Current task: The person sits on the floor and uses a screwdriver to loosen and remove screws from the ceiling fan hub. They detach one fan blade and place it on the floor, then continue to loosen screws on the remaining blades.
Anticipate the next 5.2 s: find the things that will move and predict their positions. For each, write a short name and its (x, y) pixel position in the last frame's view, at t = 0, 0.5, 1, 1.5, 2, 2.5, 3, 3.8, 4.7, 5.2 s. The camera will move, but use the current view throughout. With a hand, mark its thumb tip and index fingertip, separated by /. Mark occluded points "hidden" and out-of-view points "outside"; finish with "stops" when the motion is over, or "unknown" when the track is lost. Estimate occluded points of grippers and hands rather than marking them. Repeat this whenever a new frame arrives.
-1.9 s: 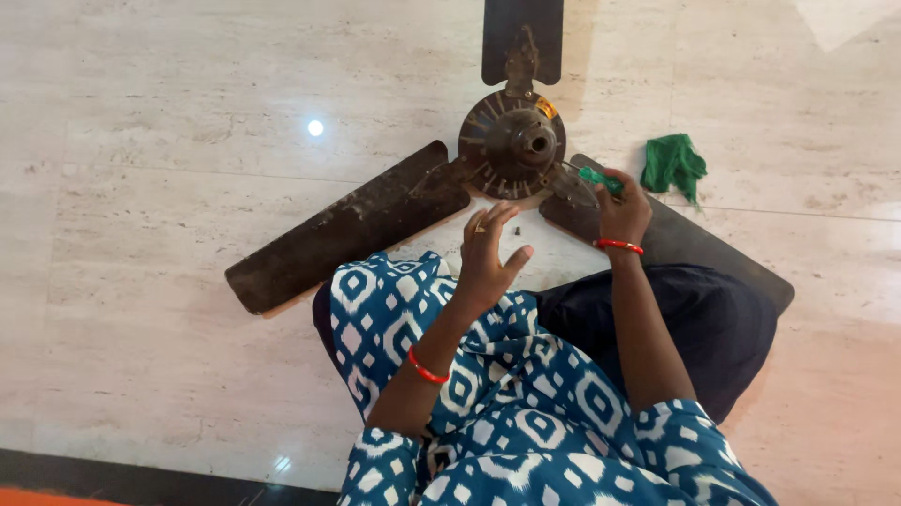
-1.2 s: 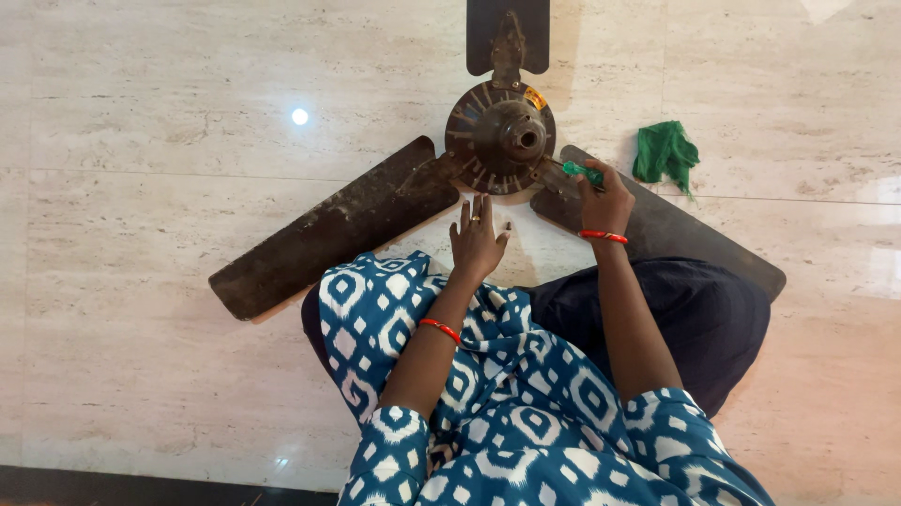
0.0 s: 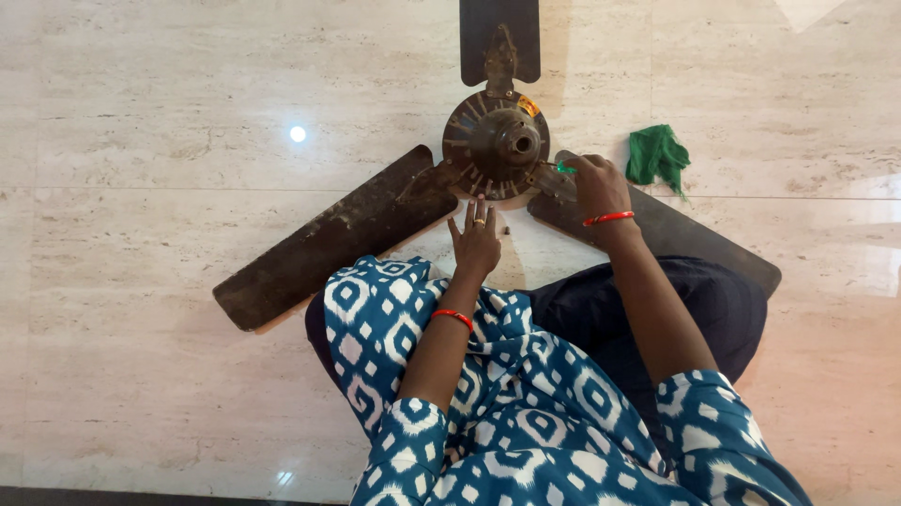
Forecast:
left hand: (497, 241)/(490, 206) (497, 239)/(491, 205) (495, 237)/(490, 205) (496, 204)/(478, 167) (509, 195)/(455, 147) stops
right hand: (573, 176)/(564, 166) (563, 167)/(553, 160) (568, 178)/(560, 172) (572, 169)/(577, 168) (566, 182)/(568, 184) (566, 178)/(558, 171) (561, 172)/(569, 170) (579, 179)/(583, 181) (570, 174)/(580, 186) (565, 185)/(558, 180)

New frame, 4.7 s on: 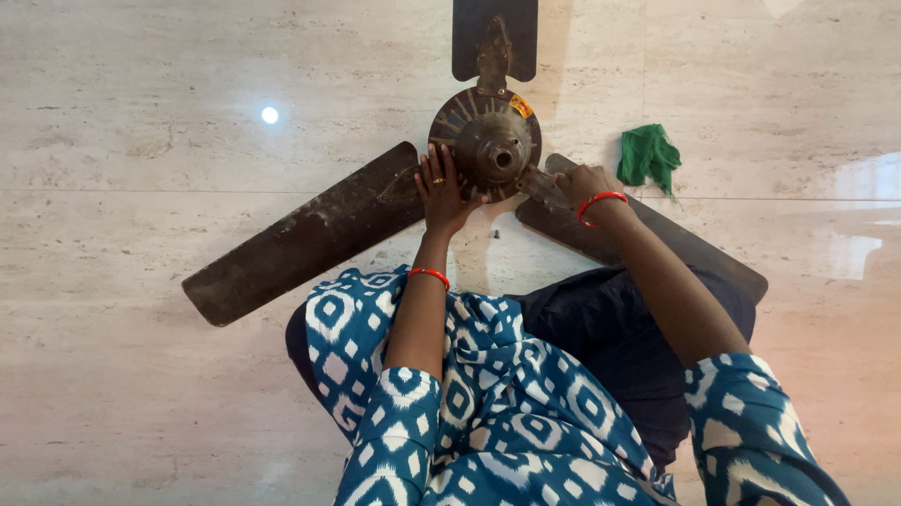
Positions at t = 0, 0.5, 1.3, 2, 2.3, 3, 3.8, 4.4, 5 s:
right hand: (554, 174)/(563, 187) (549, 185)/(542, 180) (551, 178)/(557, 180) (548, 179)/(551, 176) stops

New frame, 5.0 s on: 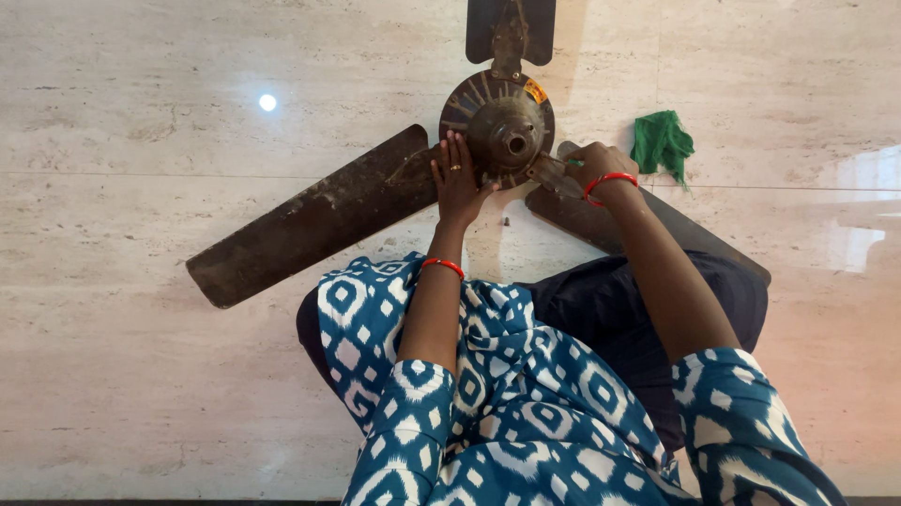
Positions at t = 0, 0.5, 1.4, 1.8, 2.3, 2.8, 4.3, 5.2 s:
green-handled screwdriver: (567, 163) (552, 159) (568, 156) (593, 156) (581, 163) (578, 166) (575, 157) (571, 155)
left hand: (502, 186)/(457, 135) (501, 185)/(457, 135) (485, 187)/(457, 131) (513, 185)/(527, 139) stops
right hand: (562, 169)/(567, 162) (558, 169)/(563, 165) (572, 175)/(580, 159) (600, 170)/(597, 145) (591, 164)/(588, 164) (589, 166)/(587, 164) (583, 161)/(569, 141) (583, 162)/(569, 148)

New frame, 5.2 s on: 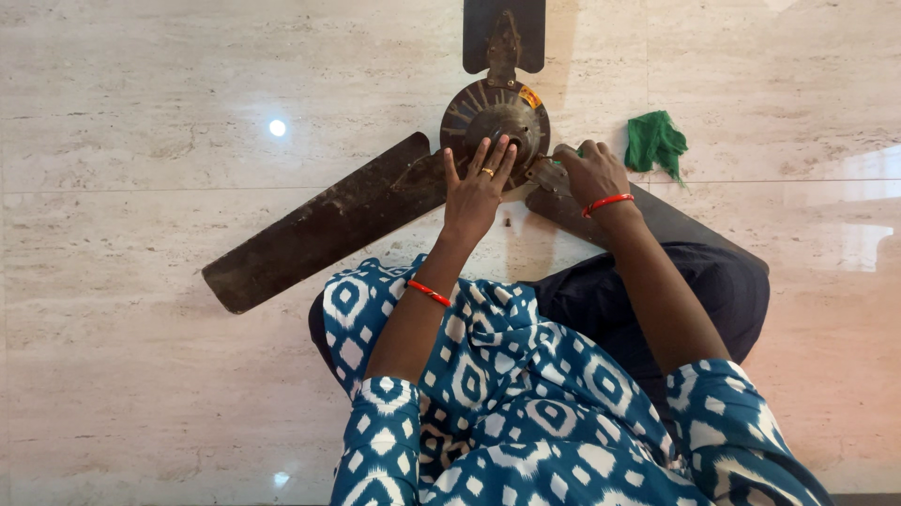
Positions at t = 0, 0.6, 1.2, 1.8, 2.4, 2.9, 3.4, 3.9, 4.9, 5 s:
right hand: (569, 165)/(555, 152) (571, 163)/(557, 155) (577, 163)/(564, 155) (579, 168)/(567, 157) (567, 180)/(568, 162) (580, 178)/(591, 175) (579, 170)/(579, 173) (576, 168)/(579, 170) (568, 163)/(554, 152) (567, 162)/(554, 154)

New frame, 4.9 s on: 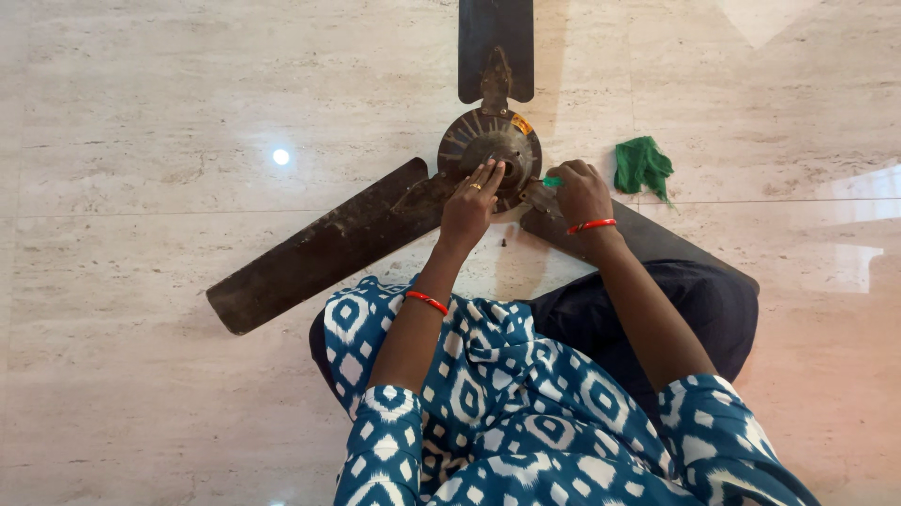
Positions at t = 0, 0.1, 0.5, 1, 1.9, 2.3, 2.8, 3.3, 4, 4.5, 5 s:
right hand: (562, 186)/(549, 176) (562, 185)/(549, 177) (563, 187)/(549, 176) (556, 193)/(546, 177) (567, 179)/(559, 173) (572, 178)/(561, 165) (579, 180)/(574, 167) (578, 177)/(574, 164) (569, 182)/(555, 173) (557, 182)/(548, 172) (554, 178)/(545, 173)

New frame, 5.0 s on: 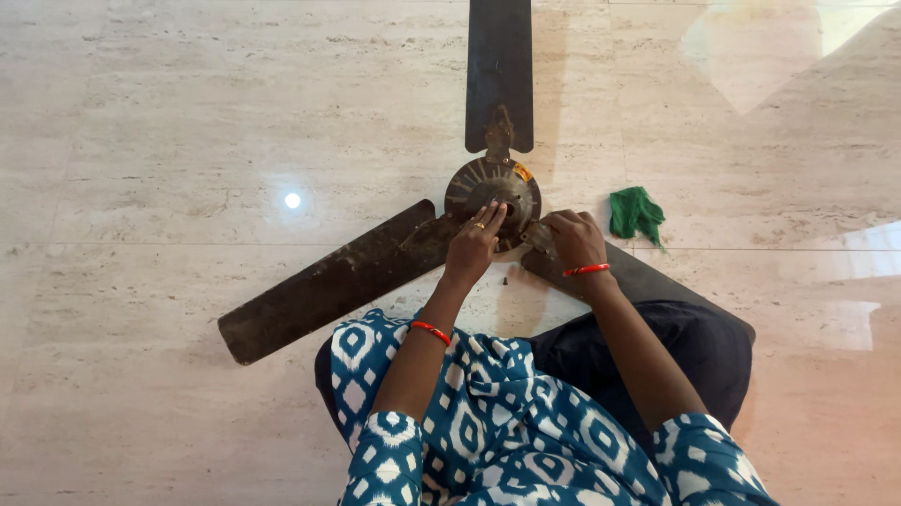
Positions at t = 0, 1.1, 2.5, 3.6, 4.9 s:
right hand: (550, 226)/(542, 221) (562, 221)/(553, 211) (570, 220)/(564, 206) stops

